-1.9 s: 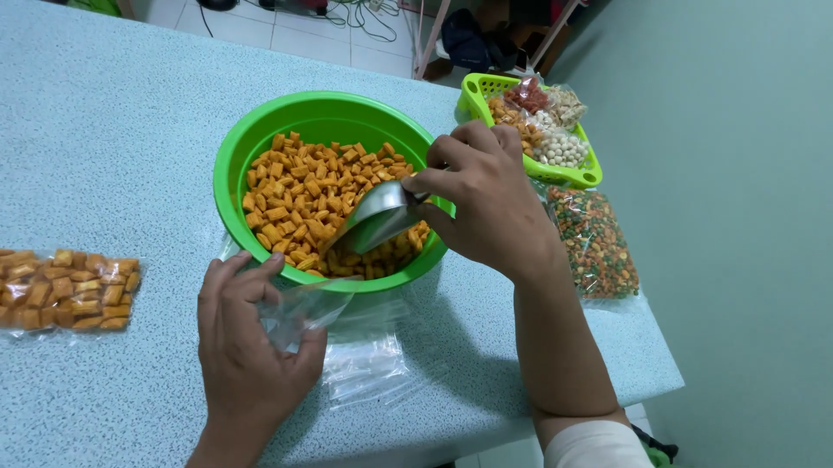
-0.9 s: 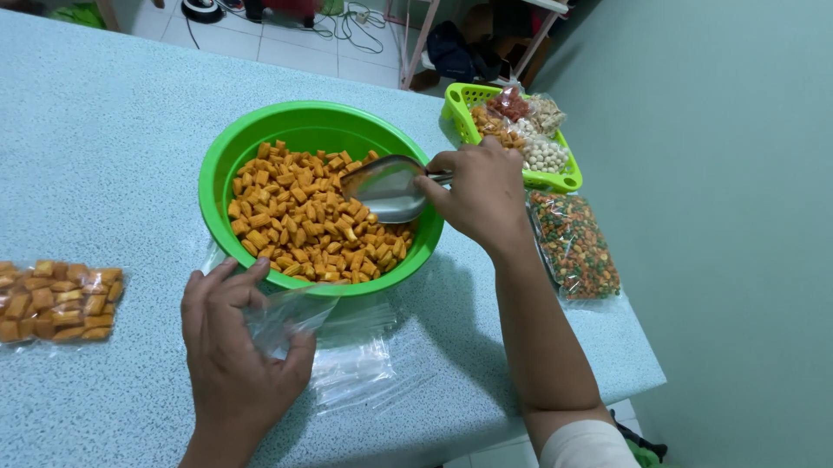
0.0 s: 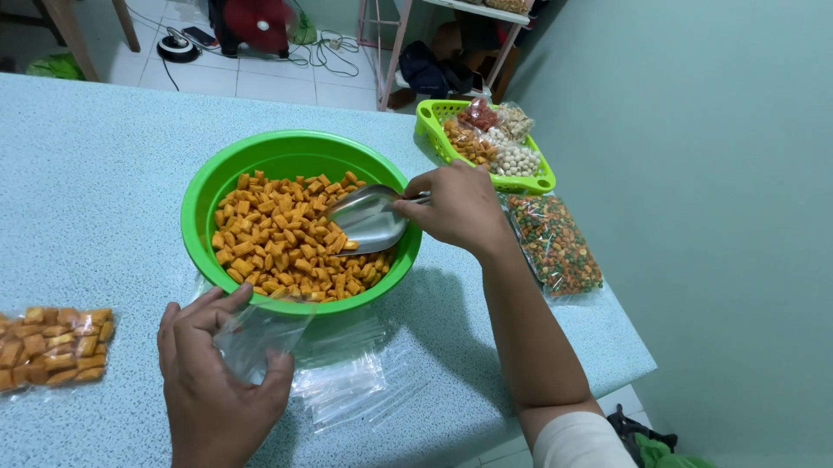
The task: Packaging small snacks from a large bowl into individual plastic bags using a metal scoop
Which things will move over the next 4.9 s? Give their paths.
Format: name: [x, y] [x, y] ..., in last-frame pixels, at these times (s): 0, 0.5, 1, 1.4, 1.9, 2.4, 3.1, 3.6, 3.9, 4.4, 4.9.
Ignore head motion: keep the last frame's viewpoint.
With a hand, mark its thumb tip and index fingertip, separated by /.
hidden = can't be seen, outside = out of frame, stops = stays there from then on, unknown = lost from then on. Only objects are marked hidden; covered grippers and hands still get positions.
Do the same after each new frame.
metal scoop: [374, 218] [367, 217] [354, 222] [347, 219] [354, 208] [347, 213] [346, 205] [350, 201] [355, 183] [364, 188] [357, 194]
clear plastic bag: [260, 337] [254, 334] [185, 298] [195, 303] [220, 308] [221, 307] [226, 310] [223, 314] [222, 307] [219, 311] [227, 314]
left hand: [276, 353]/[233, 332] [273, 357]/[232, 327] [219, 310]/[166, 289] [230, 329]/[173, 298] [252, 336]/[192, 301] [248, 334]/[192, 300] [256, 334]/[197, 303] [255, 334]/[199, 302] [251, 329]/[196, 298] [254, 330]/[209, 300] [259, 341]/[218, 315]
right hand: [389, 206]/[403, 204] [384, 202]/[396, 201] [371, 210]/[384, 209] [375, 205]/[381, 208] [385, 195]/[391, 195] [378, 197]/[387, 201] [376, 184]/[386, 192] [379, 180]/[385, 191] [385, 170]/[395, 181] [396, 174]/[405, 185] [394, 178]/[394, 178]

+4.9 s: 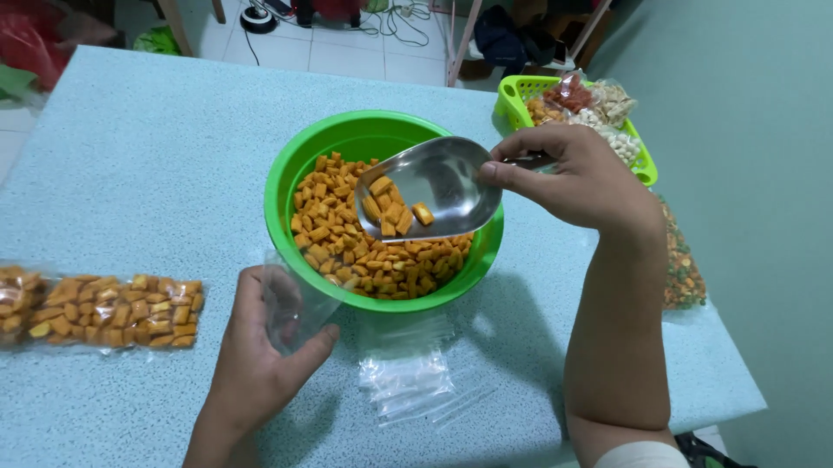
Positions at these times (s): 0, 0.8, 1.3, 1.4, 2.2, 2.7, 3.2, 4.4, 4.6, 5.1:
metal scoop: [440, 187] [437, 180] [402, 221] [397, 230] [400, 241] [406, 242] [397, 257] [422, 205] [424, 208] [429, 197]
clear plastic bag: [302, 302] [295, 293] [313, 308] [313, 308] [320, 312] [332, 309] [335, 315] [287, 315] [307, 314] [329, 309]
left hand: [330, 332]/[294, 301] [326, 322]/[279, 286] [343, 341]/[313, 306] [342, 341]/[315, 301] [346, 338]/[309, 295] [353, 340]/[313, 299] [363, 337]/[326, 305] [331, 332]/[273, 309] [343, 331]/[283, 308] [360, 330]/[298, 298]
right hand: [484, 172]/[481, 171] [479, 166]/[480, 165] [449, 201]/[448, 182] [444, 209]/[443, 191] [442, 223]/[447, 205] [447, 229]/[453, 202] [441, 250]/[445, 219] [449, 190]/[459, 185] [435, 176]/[436, 161] [340, 336]/[347, 319]

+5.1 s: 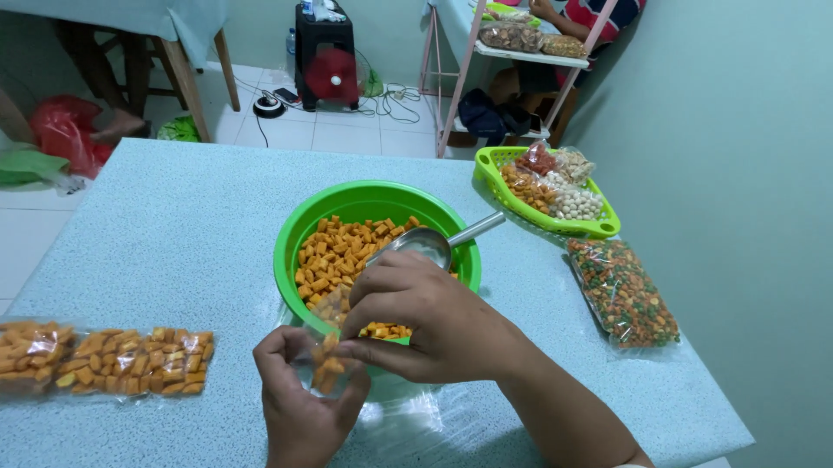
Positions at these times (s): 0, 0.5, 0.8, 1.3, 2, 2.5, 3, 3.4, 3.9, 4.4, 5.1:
clear plastic bag: [331, 343] [341, 338] [356, 345] [348, 345] [331, 336] [335, 337] [335, 331] [332, 330] [330, 324] [367, 346] [342, 346]
left hand: [358, 368]/[304, 340] [378, 377]/[319, 346] [388, 412]/[327, 350] [303, 354]/[317, 358] [320, 369]/[309, 337] [314, 360]/[314, 337] [298, 361]/[307, 334] [274, 351]/[297, 333] [278, 353]/[287, 336] [386, 384]/[292, 321] [348, 371]/[302, 347]
right hand: [340, 354]/[346, 343] [355, 349]/[357, 336] [371, 336]/[373, 323] [381, 329]/[386, 318] [368, 345]/[373, 335] [374, 339]/[367, 319] [370, 322]/[360, 301] [375, 308]/[359, 285] [377, 303]/[364, 297] [358, 337]/[328, 282] [359, 343]/[339, 282]

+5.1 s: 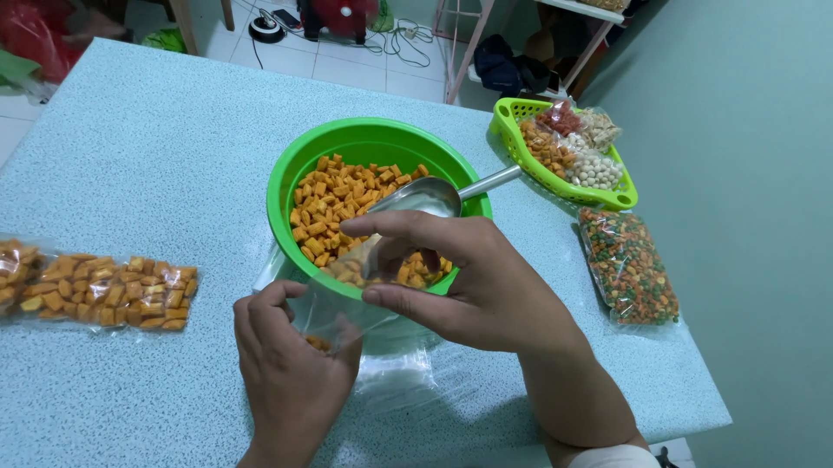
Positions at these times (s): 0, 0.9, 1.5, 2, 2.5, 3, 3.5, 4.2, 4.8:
metal scoop: [427, 199] [427, 199] [427, 199] [427, 199] [421, 212] [418, 213] [420, 163] [405, 202] [406, 215]
clear plastic bag: [341, 299] [343, 269] [326, 285] [330, 282] [322, 284] [311, 284] [311, 285] [312, 279] [311, 278]
left hand: [343, 325]/[295, 295] [316, 282]/[283, 261] [307, 322]/[270, 300] [315, 306]/[273, 294] [333, 306]/[266, 300] [333, 323]/[259, 297] [332, 322]/[261, 298] [328, 315]/[260, 298] [332, 311]/[260, 298]
right hand: [365, 299]/[348, 228] [380, 292]/[373, 178] [366, 284]/[346, 211] [390, 261]/[373, 198] [433, 206]/[427, 176] [448, 206]/[446, 183] [459, 162]/[455, 137] [431, 185]/[422, 169] [436, 197]/[426, 184]

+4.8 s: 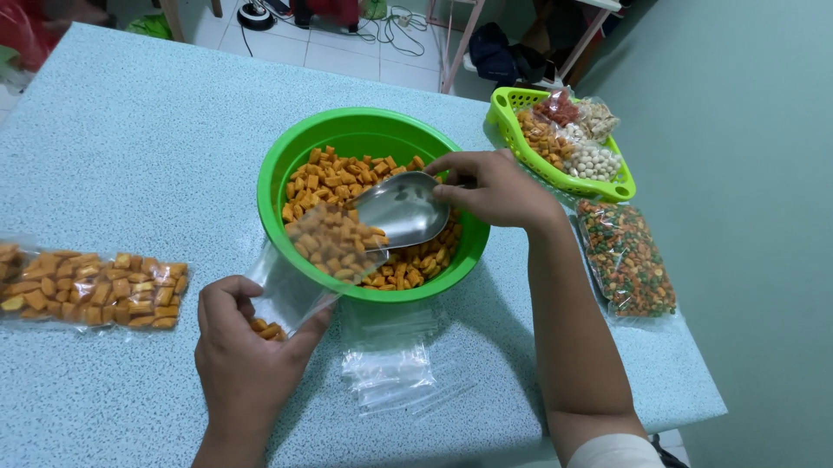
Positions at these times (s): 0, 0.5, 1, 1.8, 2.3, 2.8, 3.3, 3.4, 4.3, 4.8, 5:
metal scoop: [404, 211] [462, 187] [447, 215] [445, 225] [438, 220] [429, 224] [456, 177] [454, 163] [346, 177] [405, 186] [430, 159]
clear plastic bag: [307, 276] [324, 283] [326, 289] [330, 286] [329, 284] [323, 285] [332, 279] [331, 275] [301, 279] [304, 277] [306, 274]
left hand: [329, 310]/[255, 297] [339, 323]/[275, 309] [345, 329]/[285, 313] [346, 323]/[283, 307] [345, 322]/[283, 307] [344, 321]/[284, 307] [335, 326]/[283, 303] [331, 324]/[280, 301] [328, 324]/[291, 285] [323, 322]/[281, 267] [317, 319]/[280, 275]
right hand: [434, 191]/[424, 178] [511, 173]/[497, 149] [500, 202]/[489, 168] [501, 213]/[494, 184] [495, 211]/[491, 186] [488, 213]/[485, 190] [518, 176]/[512, 143] [500, 160]/[495, 129] [393, 165]/[379, 151] [439, 171]/[418, 156] [462, 149]/[458, 130]

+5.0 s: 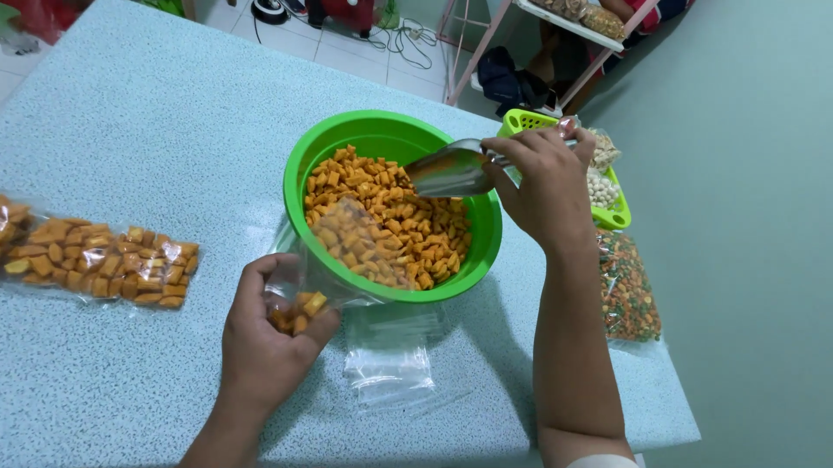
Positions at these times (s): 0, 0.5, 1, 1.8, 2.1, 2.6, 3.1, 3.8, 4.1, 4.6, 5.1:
metal scoop: [456, 170] [432, 202] [460, 161] [471, 150] [466, 147] [442, 151] [429, 162] [457, 155] [455, 158] [474, 152] [442, 185]
clear plastic bag: [325, 269] [334, 285] [324, 276] stops
left hand: [333, 315]/[298, 268] [348, 324]/[300, 254] [330, 307]/[293, 261] stops
right hand: [487, 164]/[484, 146] [459, 190]/[457, 173] [497, 159]/[498, 139] [501, 152]/[500, 137] [494, 148]/[491, 137] [474, 150]/[460, 141] [449, 164]/[439, 152] [492, 148]/[496, 136] [489, 147]/[490, 141] [500, 148]/[500, 139] [462, 168]/[465, 162]

